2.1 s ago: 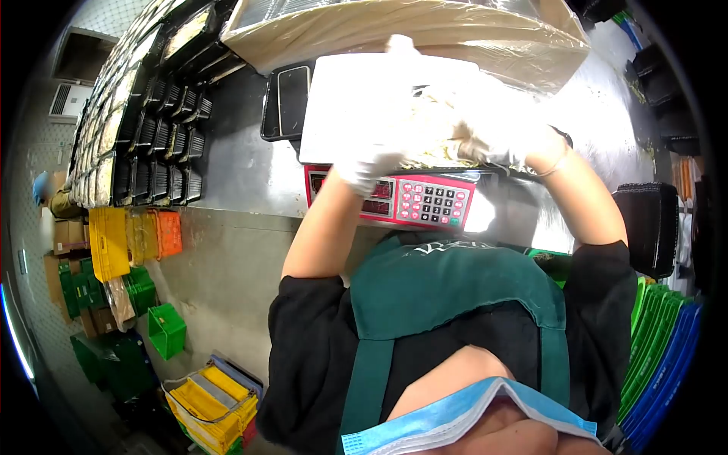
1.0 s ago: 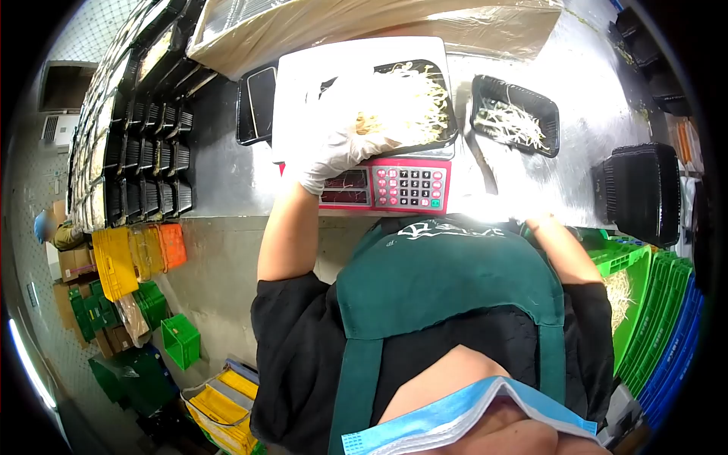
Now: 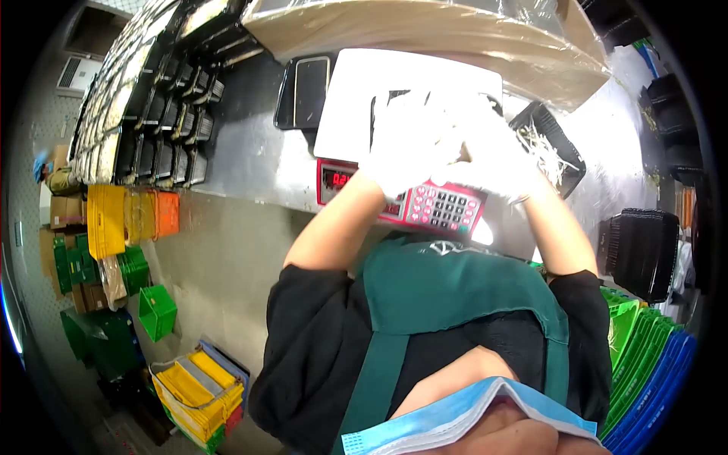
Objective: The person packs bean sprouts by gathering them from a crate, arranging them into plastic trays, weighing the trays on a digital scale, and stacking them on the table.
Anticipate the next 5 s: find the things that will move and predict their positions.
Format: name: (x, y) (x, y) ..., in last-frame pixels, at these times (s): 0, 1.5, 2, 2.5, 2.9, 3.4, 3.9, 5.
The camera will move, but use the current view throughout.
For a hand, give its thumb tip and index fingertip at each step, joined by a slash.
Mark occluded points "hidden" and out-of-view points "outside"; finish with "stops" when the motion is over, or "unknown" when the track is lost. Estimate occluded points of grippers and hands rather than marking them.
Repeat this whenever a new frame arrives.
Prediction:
black plastic tray full of bean sprouts: (438, 134) (446, 136) (437, 124) (439, 123) (426, 143) (230, 88) (241, 87) (241, 87)
left hand: (454, 147)/(455, 119) (402, 86)/(397, 70) (402, 81)/(391, 57) (425, 97)/(417, 65) (395, 163)/(406, 148) (256, 99)/(252, 95) (268, 110)/(265, 96) (556, 396)/(576, 396)
right hand: (445, 168)/(445, 105) (490, 97)/(491, 87) (465, 98)/(473, 66) (460, 106)/(468, 66) (480, 183)/(480, 152) (509, 211)/(524, 193) (583, 171)/(589, 163) (559, 404)/(572, 399)

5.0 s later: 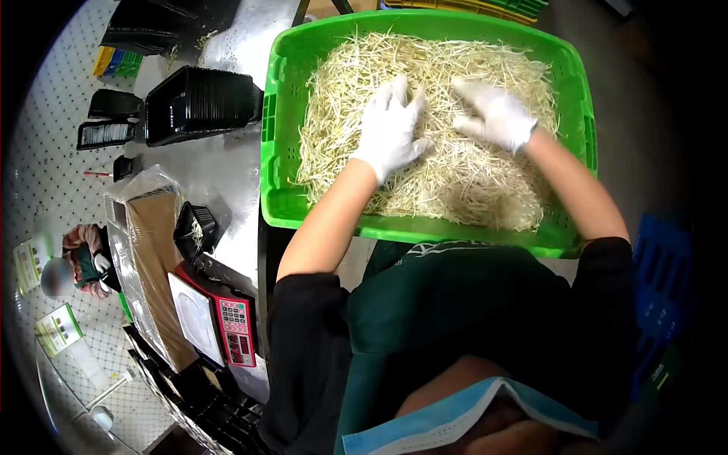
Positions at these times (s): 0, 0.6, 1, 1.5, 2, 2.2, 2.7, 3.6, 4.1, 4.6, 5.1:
left hand: (429, 139)/(425, 93) (424, 154)/(412, 140) (427, 146)/(415, 134) (425, 133)/(416, 126) (444, 149)/(448, 157) (441, 131)/(445, 142) (429, 139)/(431, 93) (352, 199)/(357, 174) (331, 149)/(329, 111) (328, 174)/(326, 142) (369, 208)/(369, 195)
right hand: (456, 117)/(457, 79) (403, 75)/(425, 52) (402, 80)/(435, 66) (422, 59)/(449, 67) (411, 75)/(440, 62) (403, 92)/(421, 78) (388, 114)/(389, 67) (416, 198)/(403, 131) (432, 120)/(415, 73) (412, 109)/(406, 55) (394, 106)/(394, 60)

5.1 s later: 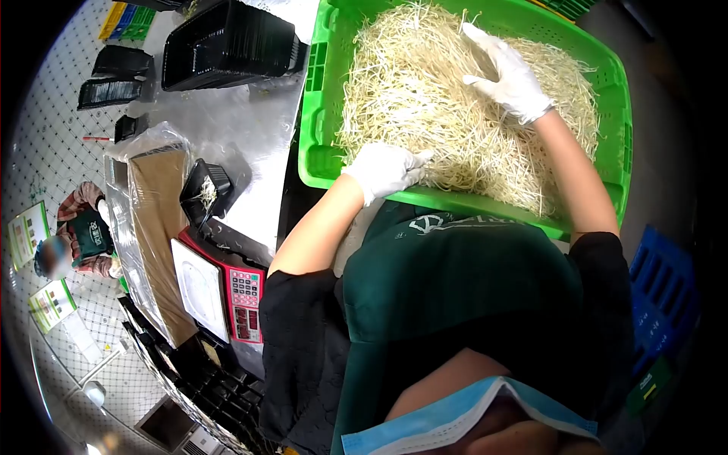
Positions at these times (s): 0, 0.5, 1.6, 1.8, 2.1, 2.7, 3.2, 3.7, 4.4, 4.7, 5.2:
bunch of bean sprouts: hidden hidden hidden hidden hidden hidden hidden hidden hidden (456, 134) (444, 81)
left hand: (424, 176)/(421, 163) (418, 126)/(417, 108) (417, 170)/(400, 174) (410, 160)/(403, 151) (400, 128)/(400, 91) (386, 122)/(385, 95) (453, 129)/(450, 99) (417, 149)/(403, 150) (460, 67)/(429, 18) (438, 181)/(452, 102) (424, 121)/(402, 54)
right hand: (463, 75)/(468, 30) (446, 136)/(438, 83) (457, 125)/(447, 119) (452, 153)/(441, 126) (466, 119)/(457, 107) (474, 103)/(472, 71) (464, 110)/(460, 88) (438, 123)/(435, 89) (446, 37)/(446, 7) (483, 175)/(478, 101) (480, 105)/(477, 50)

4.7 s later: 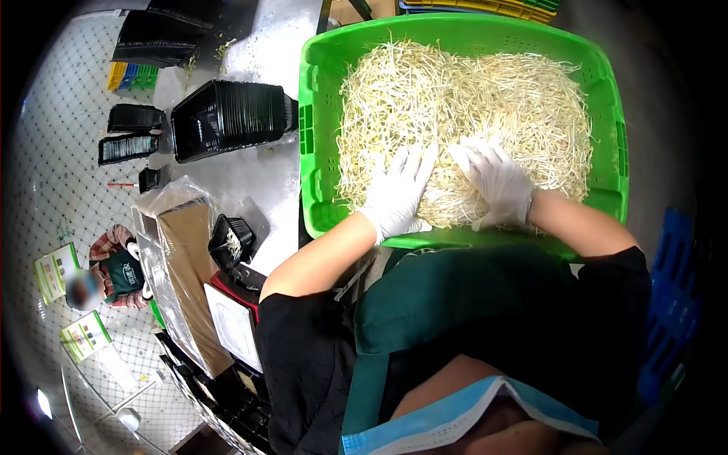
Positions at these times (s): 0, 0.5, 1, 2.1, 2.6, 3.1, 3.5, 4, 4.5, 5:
black plastic tray: (196, 122) (196, 122) (196, 122) (196, 122) (196, 122) (208, 112) (171, 210) (322, 186) (334, 212) (224, 320)
bunch of bean sprouts: (439, 176) (419, 128) (407, 145) (392, 114) (420, 119) (418, 113) (422, 118) (428, 119) (275, 185) (212, 334)
left hand: (429, 222)/(432, 146) (405, 171)/(376, 110) (396, 159)/(368, 111) (384, 179)/(343, 116) (206, 141)/(189, 126) (179, 135)/(170, 139) (159, 246)/(155, 238) (275, 230)/(279, 221) (295, 240)/(271, 209) (230, 345)/(227, 336)
right hand: (472, 210)/(455, 141) (458, 143)/(448, 86) (446, 168)/(429, 112) (387, 144)/(395, 78) (406, 133)/(409, 66) (411, 134)/(415, 68) (419, 146)/(418, 87) (431, 148)/(417, 91) (282, 212)/(241, 213) (229, 351)/(210, 344)

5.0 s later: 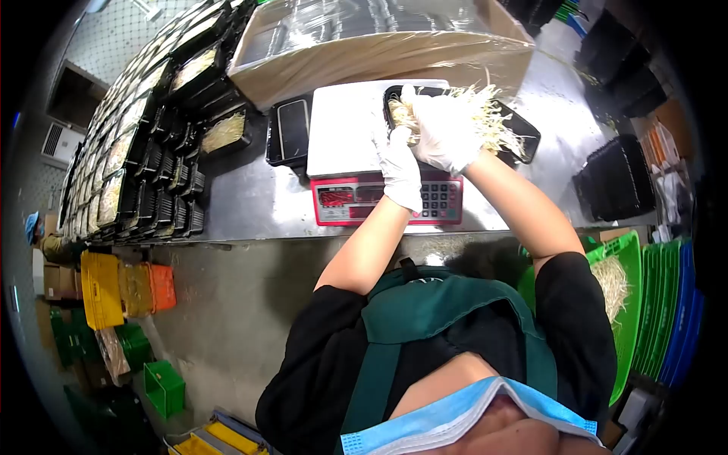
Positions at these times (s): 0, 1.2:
left hand: (394, 130)/(403, 123) (454, 131)/(444, 110)
right hand: (408, 138)/(414, 100) (478, 119)/(458, 89)

